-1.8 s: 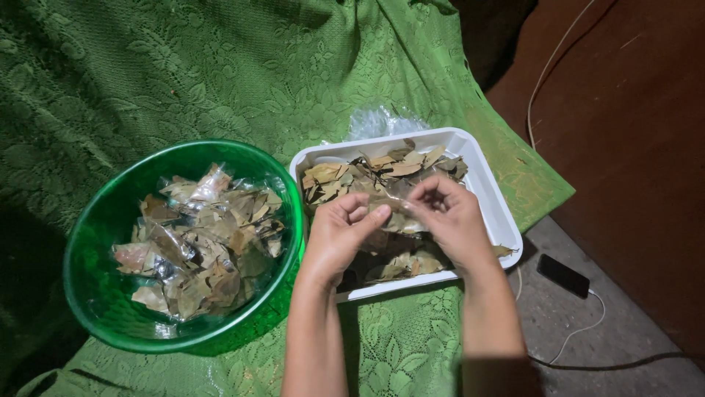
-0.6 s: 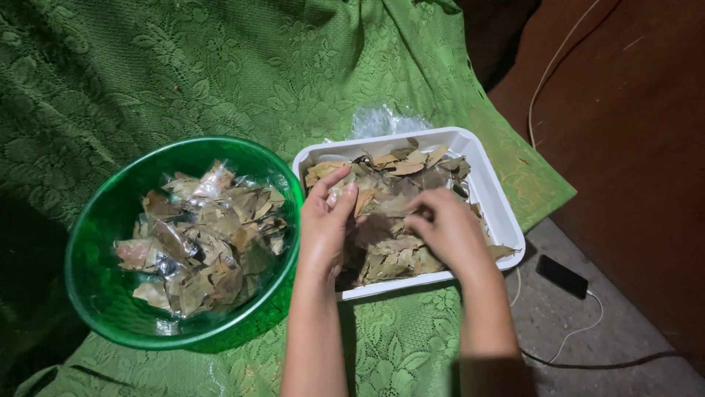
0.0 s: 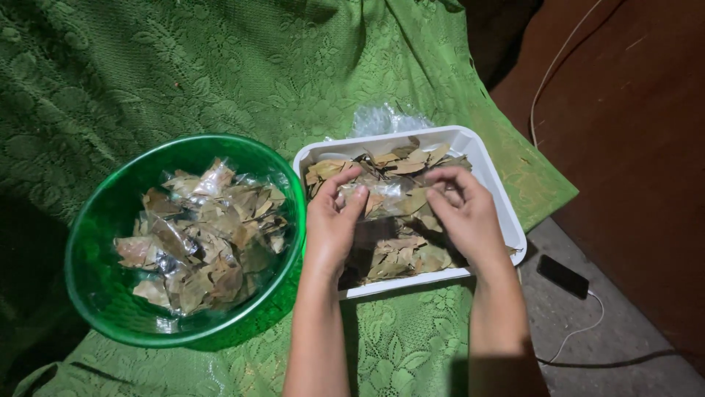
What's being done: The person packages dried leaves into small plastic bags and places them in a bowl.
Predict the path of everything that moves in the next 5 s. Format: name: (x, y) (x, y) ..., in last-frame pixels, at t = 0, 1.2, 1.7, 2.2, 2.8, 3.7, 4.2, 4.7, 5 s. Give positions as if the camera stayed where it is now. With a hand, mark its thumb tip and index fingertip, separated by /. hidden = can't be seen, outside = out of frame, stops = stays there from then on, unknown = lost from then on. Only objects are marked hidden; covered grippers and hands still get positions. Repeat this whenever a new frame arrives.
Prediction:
olive dried leaf: (412, 202) (409, 210) (403, 207) (402, 205) (400, 207) (381, 206) hidden hidden hidden
left hand: (363, 192)/(358, 169) (369, 193)/(360, 166) (366, 190)/(357, 163) (379, 201)/(371, 170) (374, 194)/(366, 161) (401, 214)/(383, 175) (380, 200)/(359, 167) stops
right hand: (430, 195)/(430, 175) (408, 198)/(415, 189) (411, 208)/(417, 176) (414, 206)/(436, 186) (405, 208)/(419, 182) (402, 200)/(419, 195) (429, 200)/(429, 182) (440, 192)/(438, 187) (436, 190)/(439, 183)

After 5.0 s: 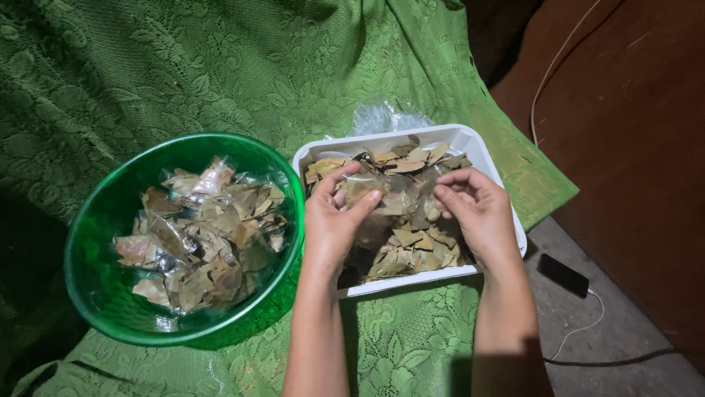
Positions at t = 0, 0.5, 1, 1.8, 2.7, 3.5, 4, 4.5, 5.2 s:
small clear plastic bag of dried leaves: (383, 195) (382, 202) (382, 199) (373, 199) (382, 194) (386, 201) (384, 197) (385, 203) (393, 215)
left hand: (380, 196)/(356, 164) (393, 205)/(371, 170) (391, 206)/(372, 168) (366, 187)/(362, 179) (365, 189)/(360, 178) (380, 198)/(376, 186) (373, 194)/(368, 181) (379, 197)/(375, 184) (405, 216)/(401, 199)
right hand: (437, 187)/(440, 180) (412, 195)/(422, 183) (392, 201)/(413, 179) (409, 200)/(416, 176) (435, 194)/(422, 179) (413, 196)/(427, 186) (432, 187)/(438, 176) (415, 194)/(425, 180) (403, 207)/(414, 201)

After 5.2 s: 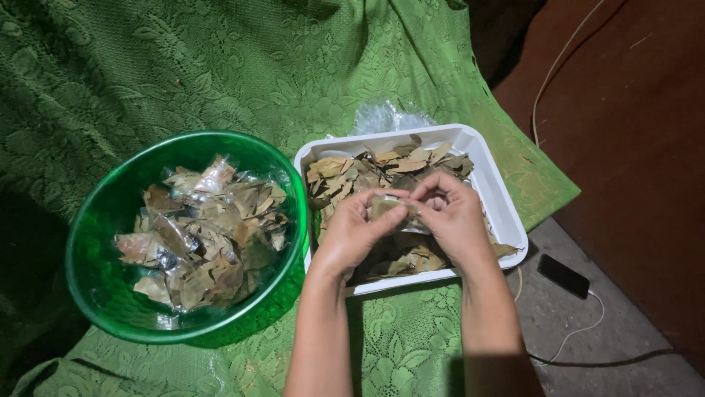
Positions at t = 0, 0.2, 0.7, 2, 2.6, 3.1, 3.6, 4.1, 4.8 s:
small clear plastic bag of dried leaves: (395, 213) (396, 210) (393, 211) (170, 238) stops
small clear plastic bag: hidden hidden hidden (437, 179) (432, 183) (422, 185) (406, 200) (414, 214) (376, 189)
left hand: (407, 213)/(403, 197) (398, 206)/(397, 196) (403, 218)/(396, 200) (399, 187)/(388, 167) (386, 186)/(365, 162) (382, 190)/(370, 168) (422, 205)/(401, 174) (406, 196)/(403, 192) (342, 186)/(332, 176)
right hand: (405, 205)/(416, 198) (396, 202)/(408, 197) (404, 211)/(407, 198) (459, 179)/(469, 158) (452, 187)/(458, 174) (445, 185)/(447, 179) (426, 186)/(430, 175) (421, 189)/(425, 188) (375, 240)/(371, 234)

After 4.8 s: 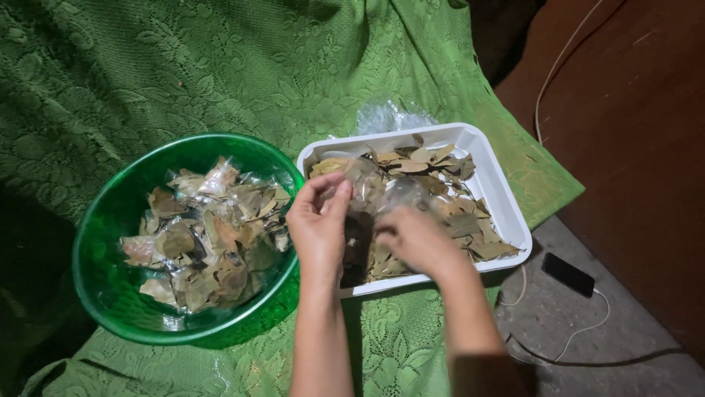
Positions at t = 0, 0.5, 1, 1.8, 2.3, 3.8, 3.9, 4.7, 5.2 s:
small clear plastic bag: (380, 190) (384, 189) (391, 195) (388, 202) (383, 199) (383, 194) (383, 192) (372, 202) (367, 202)
left hand: (346, 186)/(337, 176) (351, 182)/(347, 173) (365, 189)/(368, 190) (365, 187)/(367, 201) (375, 191)/(360, 173) (375, 191)/(372, 184) (370, 192)/(355, 174) (371, 211)/(368, 192) (368, 207)/(365, 192)
right hand: (379, 241)/(375, 234) (371, 266)/(371, 243) (441, 179)/(445, 163) (418, 186)/(412, 185) (402, 194)/(412, 183) (396, 197)/(394, 178) (404, 194)/(401, 174) (392, 233)/(387, 209) (397, 215)/(404, 199)

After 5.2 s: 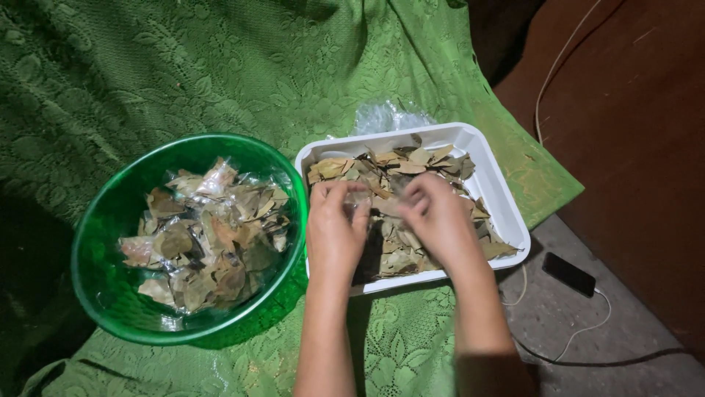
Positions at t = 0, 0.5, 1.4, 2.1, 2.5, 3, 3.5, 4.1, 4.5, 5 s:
small clear plastic bag: (366, 203) (369, 204) (372, 210) (365, 204) (377, 199) (372, 205) (378, 201) (373, 200) (374, 199) (375, 191)
dried leaf piece: hidden hidden (379, 216) (366, 205) (373, 204) (380, 203) (370, 200) (361, 195) (350, 189) (343, 181)
left hand: (367, 208)/(364, 193) (367, 206)/(363, 191) (369, 219)/(372, 197) (363, 220)/(367, 196) (389, 210)/(352, 165) (362, 194)/(351, 170) (386, 210)/(365, 175) (371, 199)/(353, 168) (355, 190)/(348, 176) (347, 183)/(341, 171)
right hand: (396, 215)/(402, 199) (389, 227)/(384, 225) (388, 211)/(380, 203) (365, 214)/(375, 190) (392, 203)/(405, 172) (382, 213)/(393, 176) (396, 195)/(396, 176) (384, 212)/(390, 179) (393, 195)/(403, 167) (366, 263)/(361, 247)

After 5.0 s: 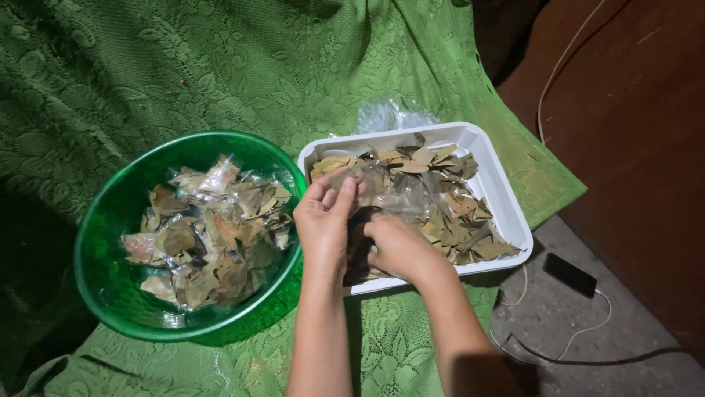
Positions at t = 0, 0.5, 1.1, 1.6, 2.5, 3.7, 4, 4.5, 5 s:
dried leaf piece: (346, 180) (343, 180) (346, 183) (352, 183) (357, 188) (350, 183) (353, 184) (358, 188) (364, 193)
left hand: (349, 181)/(344, 169) (349, 181)/(343, 169) (356, 184)/(350, 171) (358, 187)/(356, 176) (363, 191)/(357, 178) (357, 187)/(351, 172) (361, 187)/(355, 172) (366, 189)/(361, 172) (376, 196)/(372, 179)
right hand: (368, 261)/(363, 245) (405, 204)/(400, 199) (419, 185)/(419, 176) (415, 188)/(427, 172) (409, 202)/(403, 185) (410, 208)/(408, 181) (420, 183)/(426, 171) (399, 194)/(408, 184) (405, 199)/(412, 180)

